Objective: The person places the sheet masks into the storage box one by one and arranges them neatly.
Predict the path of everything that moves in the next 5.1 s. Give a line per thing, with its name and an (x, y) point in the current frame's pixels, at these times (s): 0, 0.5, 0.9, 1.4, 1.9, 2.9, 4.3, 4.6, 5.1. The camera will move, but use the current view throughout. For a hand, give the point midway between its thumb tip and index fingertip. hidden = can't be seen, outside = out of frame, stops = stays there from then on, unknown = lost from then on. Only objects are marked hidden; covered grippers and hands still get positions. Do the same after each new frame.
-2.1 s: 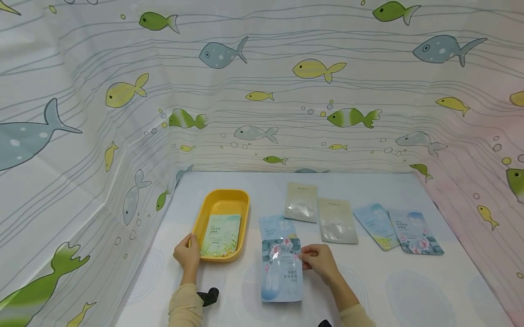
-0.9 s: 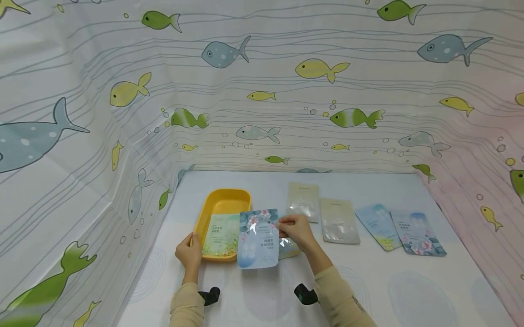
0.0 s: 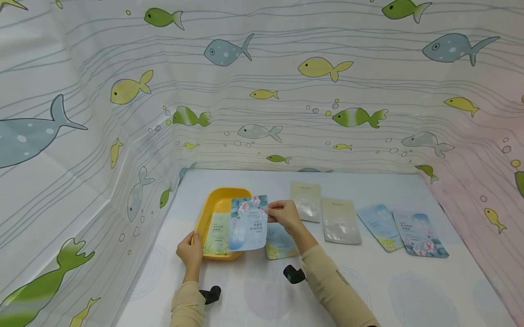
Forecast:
blue sheet mask with pink flowers: (248, 223) (242, 222) (238, 225) (236, 228) (230, 230) (224, 232) stops
right hand: (262, 210) (254, 209) (249, 213) (245, 216) (239, 218) (235, 224) (231, 225) (230, 227) (228, 228)

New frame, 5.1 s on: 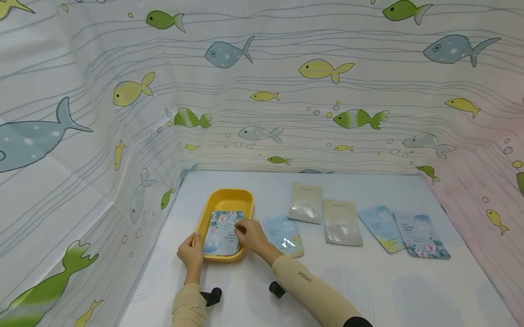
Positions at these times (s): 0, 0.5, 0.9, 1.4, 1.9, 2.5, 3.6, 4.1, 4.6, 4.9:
right hand: (229, 230) (245, 232) (261, 231) (295, 223) (331, 222) (389, 226) (441, 253) unknown

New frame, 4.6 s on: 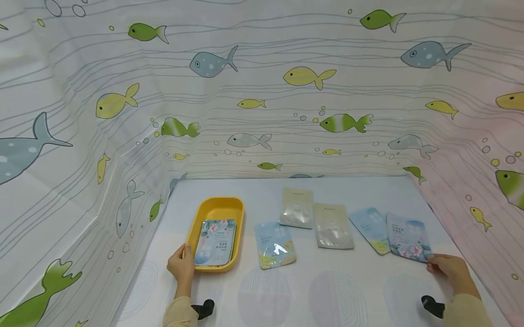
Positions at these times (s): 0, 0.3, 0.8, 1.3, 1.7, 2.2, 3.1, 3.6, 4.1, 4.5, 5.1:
blue sheet mask with pink flowers: (410, 238) (410, 239) (413, 238) (395, 223) (362, 217) (305, 215) (267, 215) (253, 217) (232, 226) (225, 230) (216, 240)

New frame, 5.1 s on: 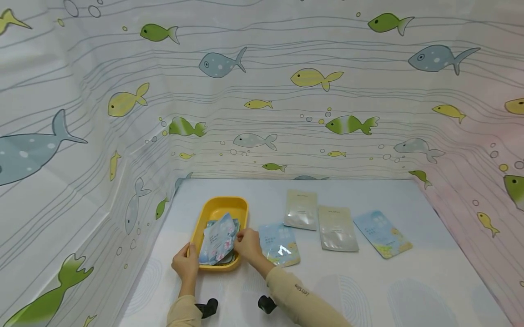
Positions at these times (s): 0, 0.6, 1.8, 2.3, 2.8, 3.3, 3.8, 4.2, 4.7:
right hand: (231, 240) (229, 250) (226, 248) (269, 234) (310, 225) (332, 225) (359, 229) (385, 231) (408, 237)

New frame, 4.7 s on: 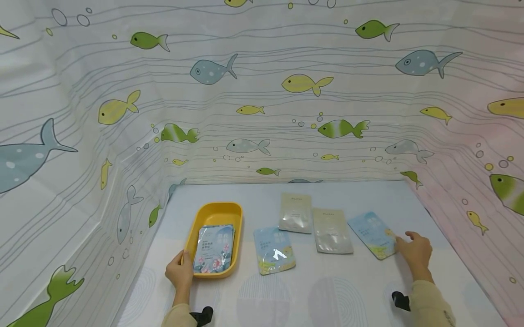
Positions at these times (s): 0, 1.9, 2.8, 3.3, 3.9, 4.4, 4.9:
light blue and yellow sheet mask: (376, 234) (376, 239) (384, 238) (380, 232) (368, 227) (354, 226) (333, 225)
right hand: (401, 238) (392, 258) (400, 260) (395, 255) (382, 249) (371, 247) (351, 243)

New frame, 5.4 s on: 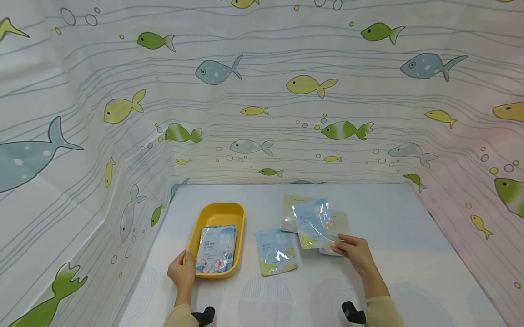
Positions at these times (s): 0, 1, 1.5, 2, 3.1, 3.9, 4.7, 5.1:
light blue and yellow sheet mask: (315, 223) (296, 223) (285, 224) (274, 226) (248, 228) (230, 234) (218, 243) (216, 246)
right hand: (335, 241) (314, 237) (303, 238) (293, 238) (266, 238) (244, 242) (228, 250) (226, 261)

